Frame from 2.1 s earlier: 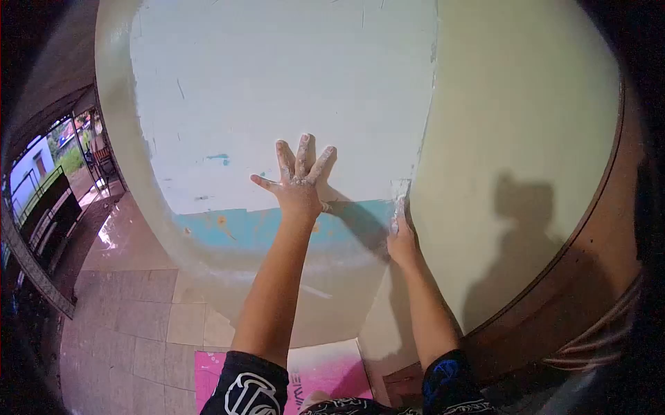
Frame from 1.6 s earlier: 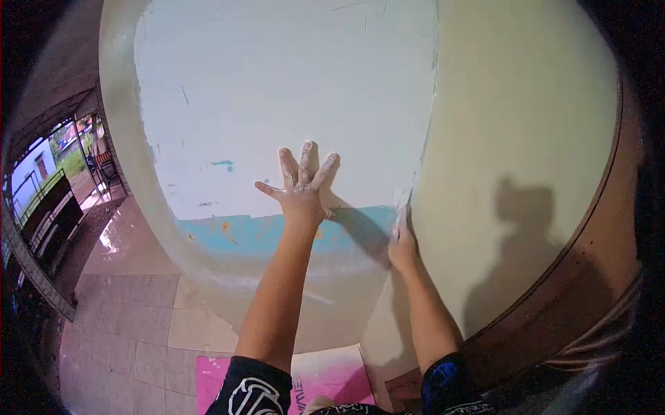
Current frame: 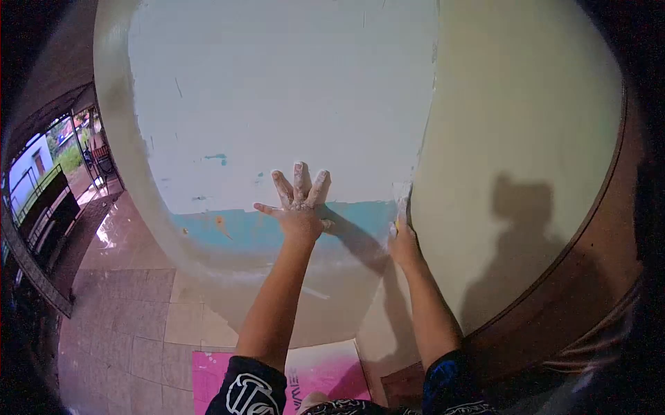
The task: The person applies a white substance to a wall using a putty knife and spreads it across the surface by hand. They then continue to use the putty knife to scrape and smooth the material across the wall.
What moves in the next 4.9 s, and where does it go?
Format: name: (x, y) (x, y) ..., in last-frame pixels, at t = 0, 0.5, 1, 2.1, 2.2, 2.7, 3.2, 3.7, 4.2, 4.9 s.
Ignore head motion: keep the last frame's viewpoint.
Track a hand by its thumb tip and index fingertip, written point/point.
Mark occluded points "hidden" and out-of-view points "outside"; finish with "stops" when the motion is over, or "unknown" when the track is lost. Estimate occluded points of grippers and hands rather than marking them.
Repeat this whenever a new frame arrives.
putty knife with yellow handle: (401, 205) (401, 209) (393, 220) (399, 193) (392, 215) (392, 212) (397, 185) (392, 179) (382, 196) (378, 173)
right hand: (393, 223)/(404, 201) (390, 227)/(399, 213) (386, 232)/(398, 212) (387, 217)/(402, 191) (382, 231)/(397, 204) (381, 232)/(394, 209) (386, 209)/(399, 184) (383, 208)/(391, 181) (373, 218)/(384, 195) (369, 197)/(381, 175)

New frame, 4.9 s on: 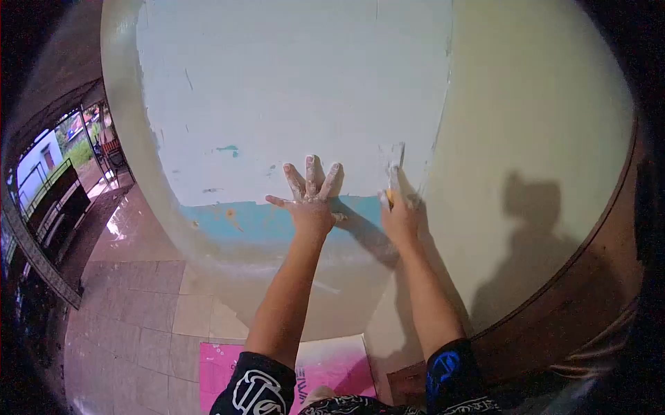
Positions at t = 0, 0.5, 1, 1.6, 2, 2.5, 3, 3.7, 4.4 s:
putty knife with yellow handle: (391, 171) (387, 168) (380, 187) (375, 197) (366, 196) (362, 173) (357, 178) (347, 167) (339, 201)
left hand: (342, 220)/(338, 166) (341, 222)/(339, 165) (341, 220)/(337, 167) (333, 219)/(335, 167) (278, 220)/(276, 161) (279, 214)/(278, 159) (279, 220)/(277, 159) stops
right hand: (381, 195)/(394, 173) (375, 199)/(386, 177) (367, 210)/(377, 193) (360, 218)/(377, 190) (353, 220)/(370, 192) (348, 200)/(359, 187) (343, 209)/(359, 182) (338, 200)/(349, 170) (328, 226)/(340, 195)

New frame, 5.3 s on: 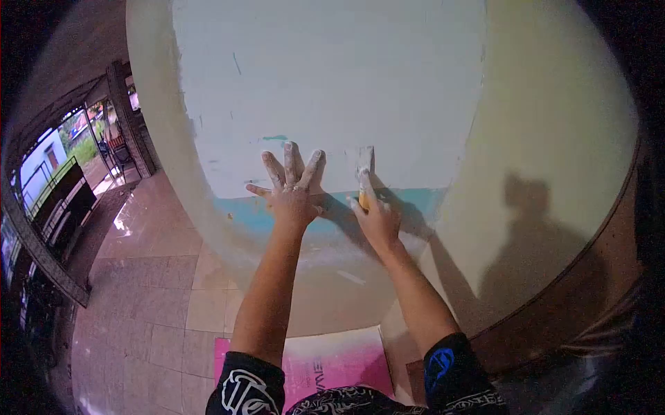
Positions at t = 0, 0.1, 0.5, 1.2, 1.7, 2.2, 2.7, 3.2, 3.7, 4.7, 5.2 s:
putty knife with yellow handle: (362, 174) (363, 159) (358, 164) (381, 200) (391, 197) (397, 170) (400, 170) (415, 185) (418, 201) (442, 177) (448, 167)
left hand: (320, 211)/(318, 155) (320, 213)/(319, 155) (321, 214)/(319, 154) (347, 190)/(311, 150) (350, 175)/(302, 130) (358, 176)/(299, 129) (351, 179)/(299, 122) (353, 180)/(299, 125) unknown
right hand: (350, 203)/(364, 174) (350, 191)/(366, 161) (345, 193)/(362, 164) (372, 221)/(383, 200) (381, 218)/(392, 204) (385, 199)/(398, 182) (390, 197)/(404, 171) (402, 206)/(415, 187) (410, 215)/(423, 194) (436, 195)/(447, 173) (437, 193)/(447, 175)

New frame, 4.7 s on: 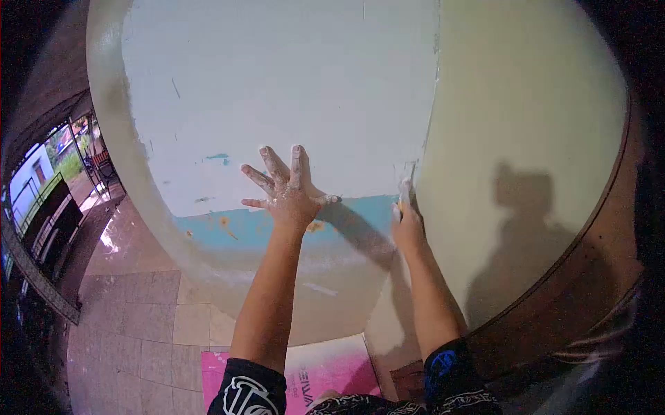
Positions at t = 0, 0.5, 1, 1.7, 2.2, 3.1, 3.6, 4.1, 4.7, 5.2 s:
putty knife with yellow handle: (402, 187) (409, 175) (398, 180) (390, 178) (386, 175) (370, 172) (368, 181) (359, 207) (348, 185) (340, 171)
left hand: (336, 205)/(294, 149) (337, 202)/(295, 147) (335, 203)/(298, 148) (339, 204)/(296, 147) (330, 202)/(298, 146) (306, 215)/(289, 165) (303, 218)/(290, 168) (295, 218)/(284, 169) (276, 222)/(244, 171) (276, 227)/(240, 176)
right hand: (396, 206)/(407, 181) (397, 203)/(408, 184) (392, 207)/(400, 184) (382, 203)/(390, 189) (377, 199)/(385, 178) (360, 202)/(367, 194) (359, 212)/(369, 190) (352, 227)/(360, 211) (340, 212)/(348, 195) (332, 202)/(340, 194)

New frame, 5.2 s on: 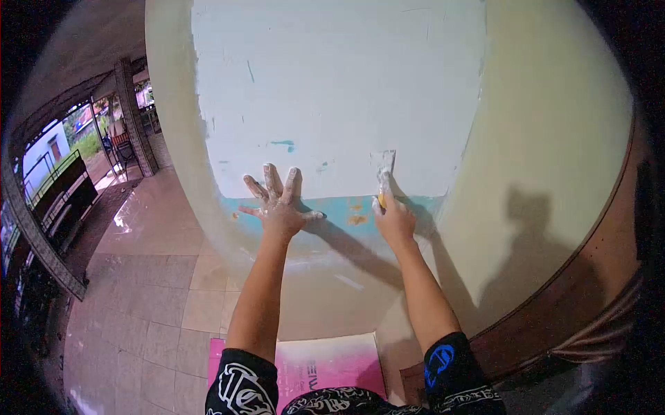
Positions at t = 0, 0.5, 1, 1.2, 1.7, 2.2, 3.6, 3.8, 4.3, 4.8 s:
putty knife with yellow handle: (382, 177) (372, 185) (359, 208) (364, 192) (370, 184) (373, 177) (389, 208) (402, 188) (415, 184) (422, 190)
left hand: (322, 223)/(292, 172) (318, 225)/(292, 171) (321, 223)/(294, 173) (327, 213)/(293, 173) (322, 174)/(280, 130) (325, 163)/(271, 131) (323, 168)/(268, 135) (333, 176)/(276, 140) (377, 194)/(328, 153) (380, 192)/(327, 153)
right hand: (374, 204)/(380, 198) (361, 211)/(370, 195) (355, 229)/(361, 205) (360, 218)/(368, 192) (363, 210)/(372, 189) (363, 208)/(373, 184) (380, 227)/(386, 218) (392, 208)/(399, 199) (405, 206)/(411, 194) (412, 210)/(422, 193)

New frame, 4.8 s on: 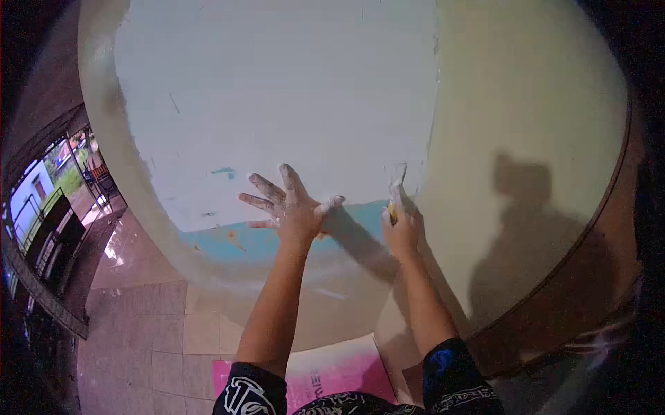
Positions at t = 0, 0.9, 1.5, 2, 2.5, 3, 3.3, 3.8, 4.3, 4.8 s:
putty knife with yellow handle: (394, 190) (406, 212) (404, 186) (392, 187) (377, 211) (371, 218) (364, 200) (351, 219) (341, 212) (324, 192)
left hand: (343, 202)/(280, 167) (347, 207)/(280, 170) (344, 209)/(280, 168) (346, 207)/(281, 167) (342, 209)/(282, 168) (307, 215)/(254, 177) (304, 219)/(253, 178) unknown
right hand: (385, 214)/(394, 193) (398, 229)/(407, 209) (398, 208)/(408, 180) (386, 211)/(394, 185) (371, 230)/(375, 211) (366, 235)/(372, 209) (358, 225)/(364, 208) (347, 238)/(353, 218) (338, 239)/(343, 214) (322, 221)/(326, 191)

